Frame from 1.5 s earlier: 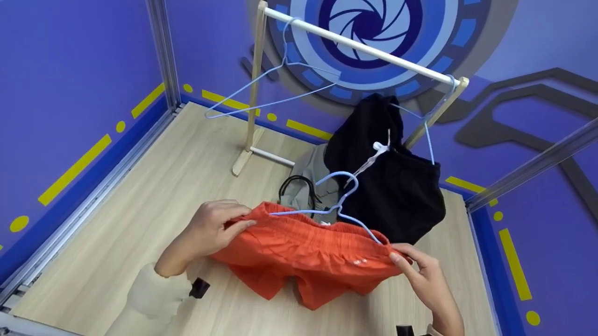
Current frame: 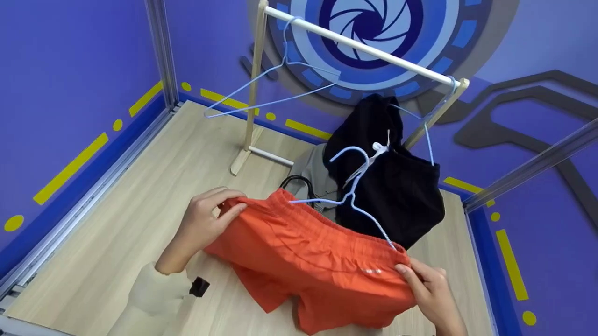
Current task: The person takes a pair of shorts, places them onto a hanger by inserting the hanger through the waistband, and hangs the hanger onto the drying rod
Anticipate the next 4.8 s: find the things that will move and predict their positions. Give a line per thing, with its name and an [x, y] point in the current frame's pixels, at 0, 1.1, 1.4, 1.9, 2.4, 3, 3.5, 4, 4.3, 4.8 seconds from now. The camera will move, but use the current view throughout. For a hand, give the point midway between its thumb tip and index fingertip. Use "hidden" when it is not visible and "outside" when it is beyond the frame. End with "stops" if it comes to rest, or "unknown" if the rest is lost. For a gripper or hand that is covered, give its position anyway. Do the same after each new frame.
orange shorts: [308, 261] [337, 224] [356, 201] [360, 190] [351, 184] [351, 177] [344, 173] [347, 163] [345, 164] [338, 162]
light blue wire hanger: [349, 201] [408, 171] [430, 158] [434, 145] [423, 135] [413, 123] [398, 113] [394, 105] [390, 100] [377, 96]
gray shorts: [311, 182] [311, 182] [311, 182] [311, 182] [311, 182] [311, 182] [286, 239] stops
left hand: [251, 207] [267, 249] [277, 261] [287, 262] [296, 270] [290, 270] [285, 273] stops
right hand: [400, 267] [436, 259] [444, 248] [441, 239] [431, 230] [417, 214] [406, 196] [397, 180] [389, 173] [381, 165]

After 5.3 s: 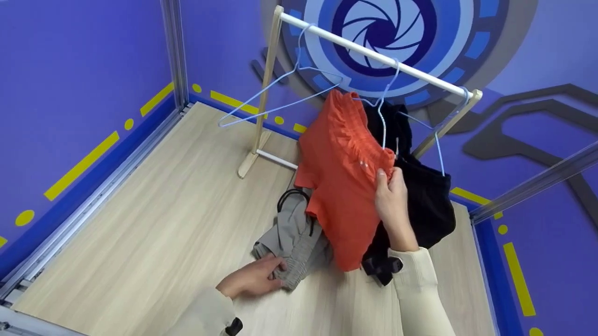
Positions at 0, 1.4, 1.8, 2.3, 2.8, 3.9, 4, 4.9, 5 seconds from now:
gray shorts: [294, 243] [297, 240] [297, 241] [297, 240] [299, 239] [305, 237] stops
left hand: [287, 279] [292, 284] [290, 282] [289, 278] [296, 271] [304, 272] [306, 273] [310, 281] [310, 281]
right hand: [383, 174] [370, 213] [357, 232] [351, 241] [344, 251] [314, 268] [314, 266] [326, 254] [328, 253]

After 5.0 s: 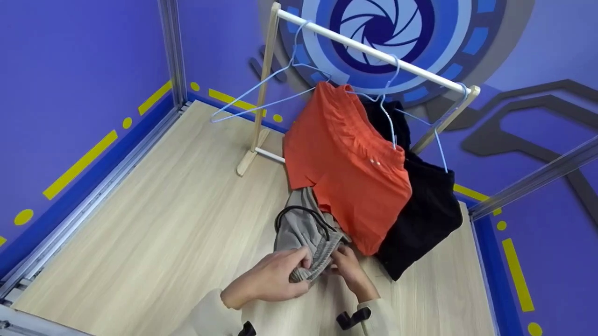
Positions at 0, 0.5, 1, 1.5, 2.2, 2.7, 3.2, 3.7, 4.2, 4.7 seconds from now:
gray shorts: [306, 235] [307, 243] [306, 249] [307, 251] [310, 247] [309, 245] [307, 244] [306, 248] stops
left hand: [310, 278] [304, 271] [291, 261] [281, 251] [270, 230] [263, 212] [260, 208] [261, 211] [264, 213] [266, 220]
right hand: [328, 250] [336, 250] [349, 249] [358, 249] [391, 235] [407, 234] [398, 241] [387, 245] unknown

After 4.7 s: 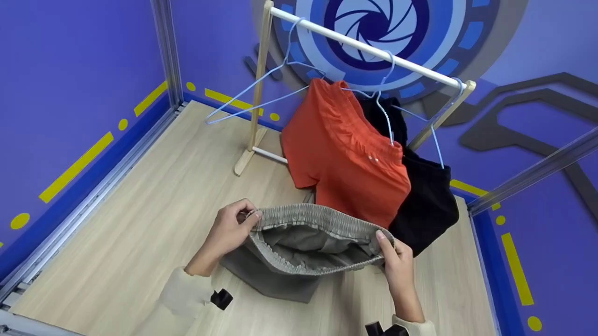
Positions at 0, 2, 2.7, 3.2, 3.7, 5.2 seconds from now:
left hand: [263, 219] [264, 210] [257, 179] [247, 157] [237, 138] [251, 142]

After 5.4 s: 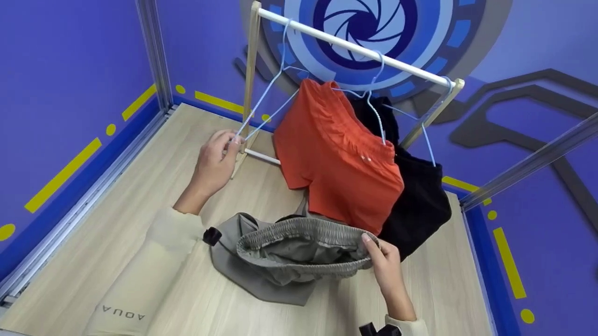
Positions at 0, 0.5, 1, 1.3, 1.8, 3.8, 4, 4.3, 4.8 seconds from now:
light blue wire hanger: [277, 91] [276, 90] [278, 88] [275, 86] [274, 81] [274, 114] [277, 125] [277, 132] [279, 154]
left hand: [245, 145] [246, 143] [244, 143] [242, 142] [240, 141] [199, 156] [196, 159] [193, 163] [188, 168]

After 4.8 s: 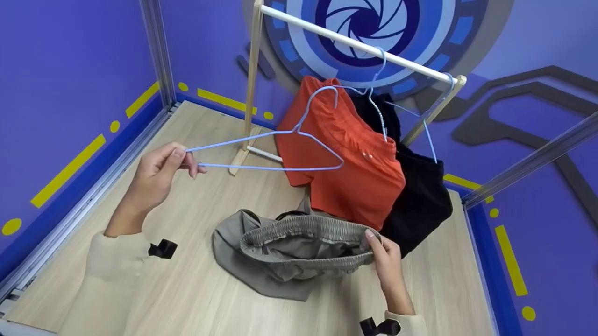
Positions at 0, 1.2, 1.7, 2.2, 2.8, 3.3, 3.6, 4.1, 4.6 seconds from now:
light blue wire hanger: [280, 149] [285, 182] [286, 193] [291, 202] [300, 215] [308, 229] [308, 225] [310, 220] [321, 225]
left hand: [191, 163] [183, 175] [183, 177] [188, 182] [203, 193] [218, 215] [219, 215] [220, 215] [232, 225]
right hand: [375, 246] [375, 246] [371, 244] [371, 239] [372, 238] [369, 235] [370, 234] [368, 234] [367, 229]

